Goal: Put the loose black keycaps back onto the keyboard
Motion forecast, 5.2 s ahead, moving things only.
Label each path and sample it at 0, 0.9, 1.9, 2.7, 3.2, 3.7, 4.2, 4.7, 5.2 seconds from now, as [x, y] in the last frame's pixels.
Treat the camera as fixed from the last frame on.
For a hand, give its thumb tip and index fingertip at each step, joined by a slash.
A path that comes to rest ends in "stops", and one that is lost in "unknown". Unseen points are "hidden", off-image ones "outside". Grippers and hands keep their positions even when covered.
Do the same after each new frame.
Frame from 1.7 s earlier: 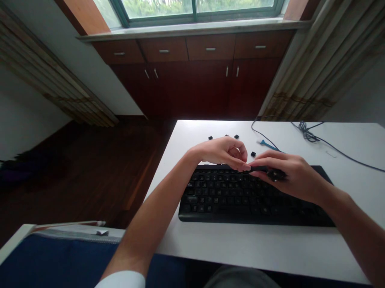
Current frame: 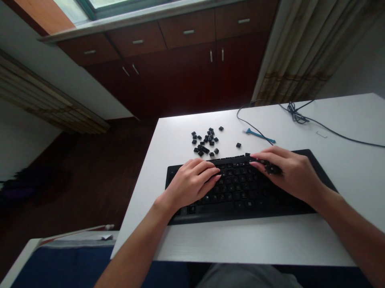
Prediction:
dark gray keycap puller tool: [273, 168] [248, 174] [251, 169] [247, 173] [248, 172] [241, 170] [241, 170] [248, 155] [256, 150]
black keycap: [251, 159] [230, 170] [232, 169] [228, 172] [230, 173] [230, 173] [230, 174] hidden hidden
left hand: [217, 179]/[221, 172] [212, 174]/[215, 170] [212, 172]/[211, 170] [219, 187]/[224, 176] [220, 189]/[225, 177] [220, 189]/[225, 177] [221, 190]/[227, 176] [214, 176]/[219, 165] [210, 172]/[214, 163]
right hand: [258, 166]/[253, 157] [233, 178]/[232, 171] [233, 175]/[232, 168] [233, 176]/[230, 170] [236, 175]/[232, 171] [241, 172]/[232, 171] [236, 173]/[230, 171] [228, 141]/[258, 169] [222, 136]/[248, 164]

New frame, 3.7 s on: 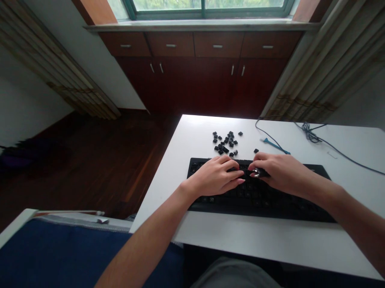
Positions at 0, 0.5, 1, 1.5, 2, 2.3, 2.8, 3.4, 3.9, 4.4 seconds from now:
dark gray keycap puller tool: [260, 172] [260, 171] [289, 150] [298, 146] [273, 147] [275, 141] [276, 145] [273, 153] [274, 145] [282, 143]
left hand: [243, 183]/[245, 174] [243, 185]/[248, 174] [239, 171]/[243, 162] [236, 166]/[239, 160] [258, 169]/[255, 159] [268, 161]/[262, 158] [262, 161]/[259, 155] [261, 164]/[260, 156] [255, 154]/[249, 146] [263, 161]/[257, 157]
right hand: [259, 174]/[251, 171] [255, 173]/[249, 171] [275, 137]/[294, 163] [269, 132]/[286, 158] [271, 141]/[264, 136] [269, 140]/[260, 139] [272, 131]/[257, 140] [271, 144]/[257, 146] [266, 155]/[264, 139] [280, 131]/[268, 135]

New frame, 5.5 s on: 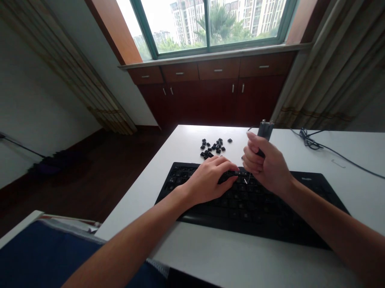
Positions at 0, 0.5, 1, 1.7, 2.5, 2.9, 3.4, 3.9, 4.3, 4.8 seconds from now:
dark gray keycap puller tool: [260, 146] [259, 152] [259, 151] [258, 153] [267, 144] [264, 147] [267, 150] [274, 150] [262, 158] [265, 189]
left hand: [237, 178]/[239, 172] [233, 178]/[238, 176] [230, 175]/[234, 175] [246, 191]/[246, 158] [241, 184]/[241, 179] [241, 184]/[246, 181] [247, 198]/[252, 196] [245, 194]/[250, 191] [240, 186]/[246, 182] [238, 179]/[242, 176]
right hand: [249, 131]/[259, 151] [241, 147]/[253, 162] [236, 150]/[253, 169] [235, 153]/[249, 174] [246, 145]/[265, 163] [241, 149]/[260, 165] [245, 149]/[262, 168] [250, 147]/[266, 167] [250, 164]/[250, 168] [268, 184]/[252, 182]

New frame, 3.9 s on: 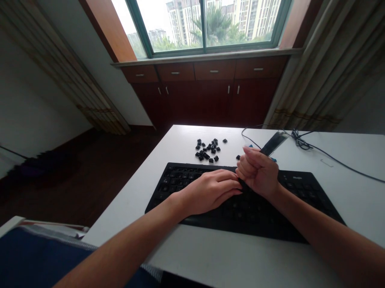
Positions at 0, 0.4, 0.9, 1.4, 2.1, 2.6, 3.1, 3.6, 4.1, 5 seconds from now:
dark gray keycap puller tool: [266, 150] [255, 158] [258, 188] [259, 197] [308, 156] [296, 151] [301, 147] [299, 152] [265, 184] [267, 189]
left hand: [239, 194]/[244, 191] [234, 186]/[240, 182] [232, 179]/[236, 176] [232, 183]/[237, 181] stops
right hand: [244, 147]/[259, 167] [244, 164]/[244, 169] [261, 184]/[246, 182] [260, 188]/[250, 187] [298, 138]/[273, 151] [276, 143]/[274, 152] [317, 133]/[272, 145] [280, 146]/[272, 143] [260, 186]/[246, 181] [256, 188]/[251, 187]

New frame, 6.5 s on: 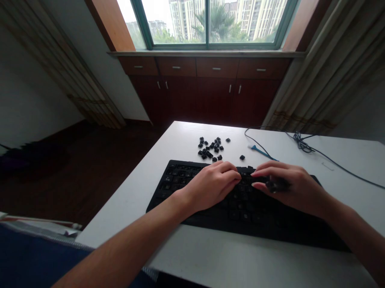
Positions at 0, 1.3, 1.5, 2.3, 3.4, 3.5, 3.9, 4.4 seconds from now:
dark gray keycap puller tool: [277, 185] [281, 158] [296, 151] [267, 184] [285, 173] [282, 174] [270, 186] [269, 185]
black keycap: [247, 180] hidden hidden [240, 174] [263, 162] [260, 166] [249, 176] [249, 176]
left hand: [239, 181]/[243, 180] [239, 181]/[243, 180] [240, 182]/[245, 176] [237, 179]/[245, 169] [241, 181]/[248, 173] [241, 181]/[248, 173] [240, 182]/[250, 173] [239, 183]/[252, 178]
right hand: [262, 185]/[258, 183] [258, 142]/[270, 172] [268, 133]/[280, 164] [246, 182]/[243, 173] [261, 170]/[255, 159] [258, 173]/[256, 164] [251, 185]/[247, 174] [249, 185]/[246, 174]

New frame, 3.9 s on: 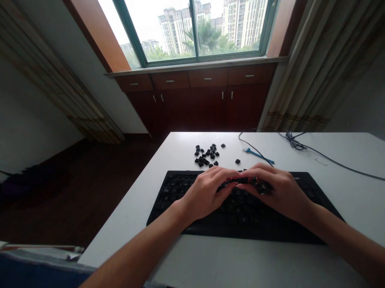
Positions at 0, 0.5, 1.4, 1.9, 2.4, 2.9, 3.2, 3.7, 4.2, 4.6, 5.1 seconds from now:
dark gray keycap puller tool: [263, 187] [262, 186] [261, 189] [261, 188] [269, 181] [256, 159] [260, 160] [270, 143] [254, 158] [257, 156] [256, 156]
left hand: [235, 186]/[242, 177] [234, 187]/[245, 181] [233, 185]/[238, 179] [233, 185]/[237, 181] [229, 178]/[234, 175] [220, 168]/[225, 161] [223, 171]/[227, 165] [232, 181]/[237, 174] [244, 201]/[249, 189] [239, 192]/[241, 185] [227, 175]/[232, 168]
right hand: [246, 188]/[240, 178] [244, 188]/[240, 178] [254, 190]/[242, 188] [255, 188]/[241, 187] [248, 181]/[251, 183] [234, 150]/[250, 178] [235, 153]/[252, 180] [244, 135]/[263, 158] [242, 168]/[255, 170] [248, 165]/[251, 167] [247, 169]/[254, 167]

